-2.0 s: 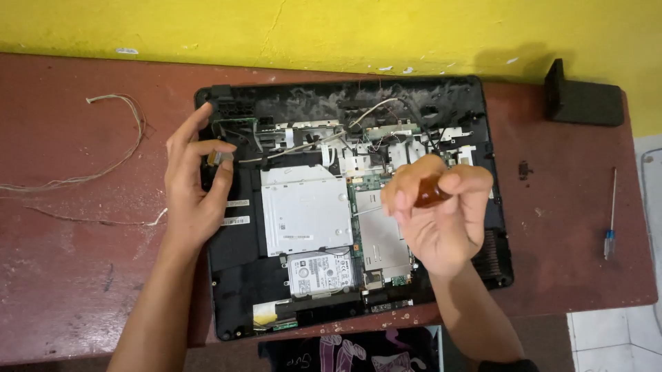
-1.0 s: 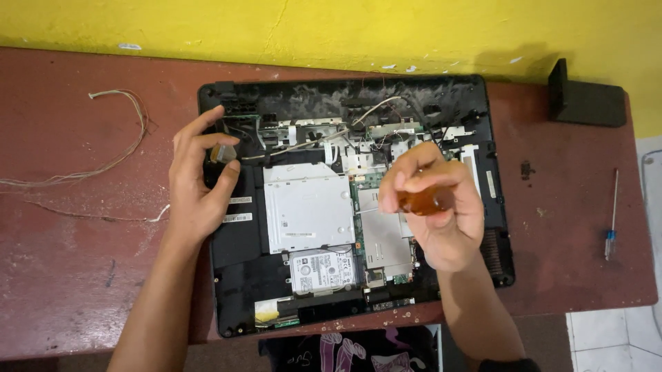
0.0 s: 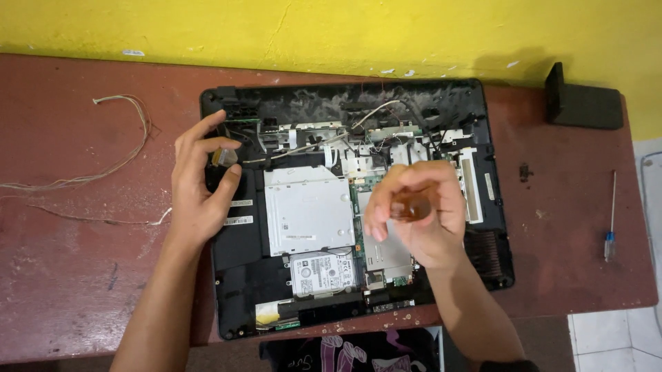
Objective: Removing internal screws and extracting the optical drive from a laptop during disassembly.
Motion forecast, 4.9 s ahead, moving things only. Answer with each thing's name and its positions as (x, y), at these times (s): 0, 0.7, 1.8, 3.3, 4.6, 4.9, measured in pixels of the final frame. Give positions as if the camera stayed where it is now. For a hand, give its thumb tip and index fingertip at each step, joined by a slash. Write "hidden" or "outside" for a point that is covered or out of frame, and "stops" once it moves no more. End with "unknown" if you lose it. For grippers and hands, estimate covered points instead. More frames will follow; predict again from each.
orange-handled screwdriver: (409, 207) (404, 209) (388, 217) (393, 184) (407, 209) (417, 204)
right hand: (425, 217)/(400, 182) (409, 225)/(374, 198) (390, 248)/(370, 200) (393, 198)/(393, 137) (392, 217)/(420, 176) (416, 217)/(445, 179)

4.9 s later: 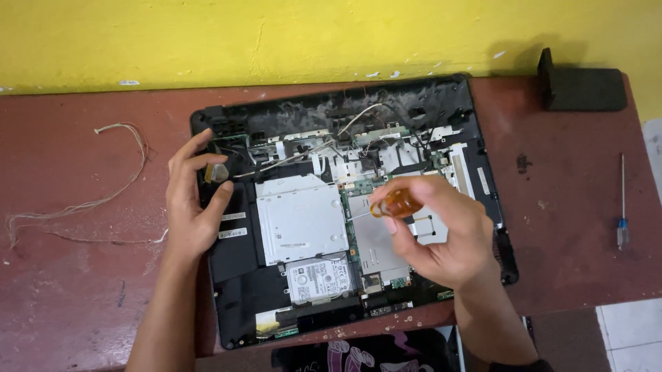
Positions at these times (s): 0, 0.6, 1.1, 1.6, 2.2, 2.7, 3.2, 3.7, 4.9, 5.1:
orange-handled screwdriver: (389, 205) (385, 203) (386, 204) (387, 201) (432, 187) (638, 112) outside outside outside outside
tiny screw: (345, 220) (347, 222) (348, 223) (347, 223) (357, 223) (478, 178) (537, 179) (556, 174) hidden hidden
left hand: (228, 180)/(224, 160) (230, 181)/(230, 161) (231, 182)/(229, 162) (230, 181)/(228, 160) (230, 183)/(227, 162) (254, 174)/(253, 164) (523, 196)/(522, 180) (557, 178)/(554, 173) (519, 167)/(528, 172) (526, 162)/(543, 167)
right hand: (393, 217)/(409, 178) (376, 219)/(413, 174) (381, 218)/(408, 179) (380, 217)/(411, 176) (425, 194)/(492, 159) (639, 104)/outside outside outside outside outside

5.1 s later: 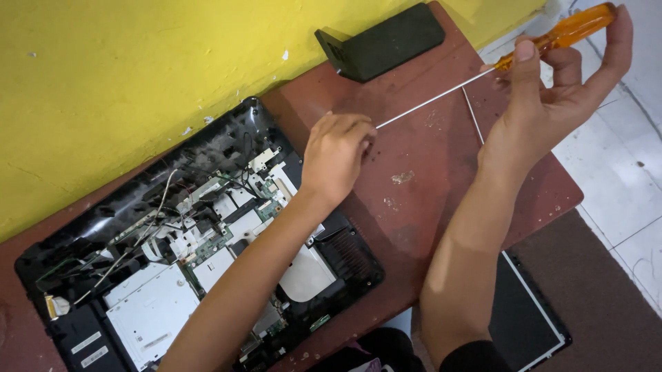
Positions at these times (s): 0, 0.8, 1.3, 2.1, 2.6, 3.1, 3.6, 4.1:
orange-handled screwdriver: (509, 61) (435, 75) (437, 217) (389, 236) stops
left hand: (358, 143)/(369, 143) outside (29, 353)/(3, 344) (49, 365)/(21, 350) (74, 353)/(46, 333) (84, 347)/(63, 326) (76, 352)/(49, 337) (80, 350)/(54, 343)
right hand: (524, 39)/(621, 20) (466, 59)/(465, 34) (443, 221)/(497, 240) (383, 235)/(387, 216) (216, 348)/(201, 299) (198, 340)/(161, 307) (190, 342)/(178, 318) (187, 343)/(162, 318)

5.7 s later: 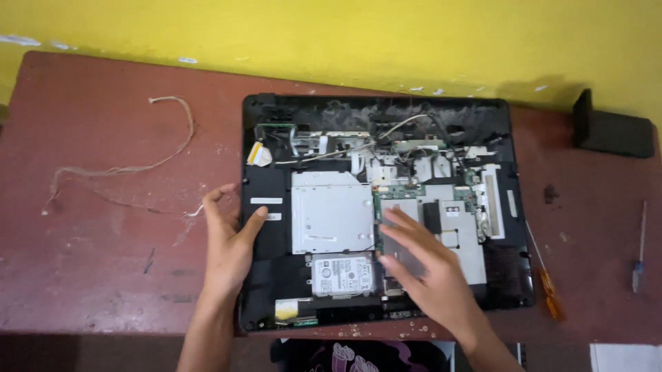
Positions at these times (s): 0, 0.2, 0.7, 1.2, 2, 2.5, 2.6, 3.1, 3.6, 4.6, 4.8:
clear and blue screwdriver: (639, 260) (639, 260) (636, 262) (561, 248) (400, 215) (415, 208) (416, 210) (422, 212) (394, 228) (349, 247) (362, 225)
right hand: (384, 263)/(381, 227) (523, 280)/(522, 257) (634, 280)/outside unknown

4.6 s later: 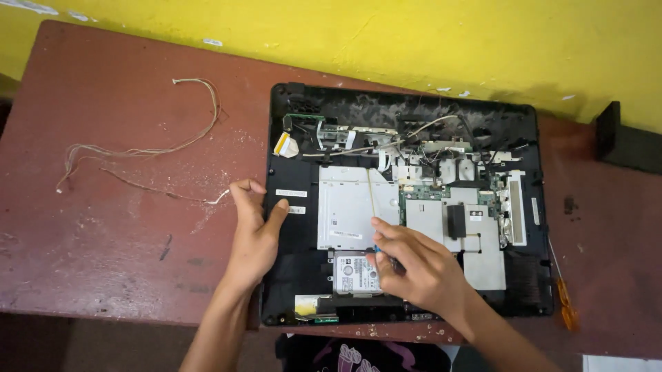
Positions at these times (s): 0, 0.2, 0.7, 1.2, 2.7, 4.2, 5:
clear and blue screwdriver: (376, 246) (391, 226) (401, 147) (385, 209) (355, 234) (328, 230) (360, 253)
right hand: (370, 254)/(388, 269) (387, 236)/(397, 240) (402, 156)/(408, 148) (387, 207)/(387, 207) (355, 241)/(360, 243) (333, 225)/(328, 226) (356, 265)/(364, 258)

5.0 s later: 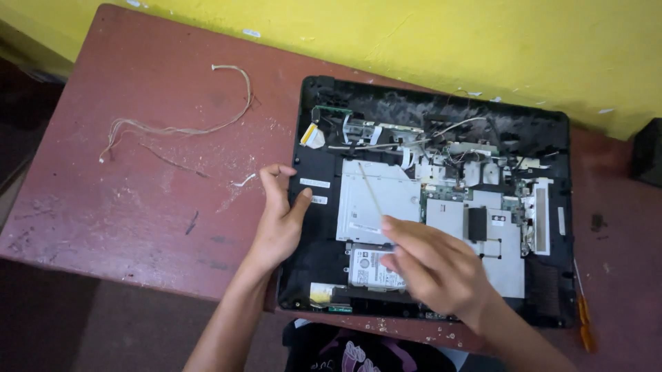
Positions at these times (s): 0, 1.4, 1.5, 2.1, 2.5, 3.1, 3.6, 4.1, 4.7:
clear and blue screwdriver: (389, 240) (369, 161) (371, 162) (368, 163) (372, 162) (385, 177) (385, 317) (407, 314) (447, 189)
right hand: (383, 252)/(394, 244) (362, 152)/(357, 124) (363, 152)/(358, 124) (359, 154)/(355, 128) (363, 151)/(363, 131) (383, 170)/(383, 148) (384, 318)/(398, 334) (409, 316)/(400, 313) (453, 180)/(455, 146)

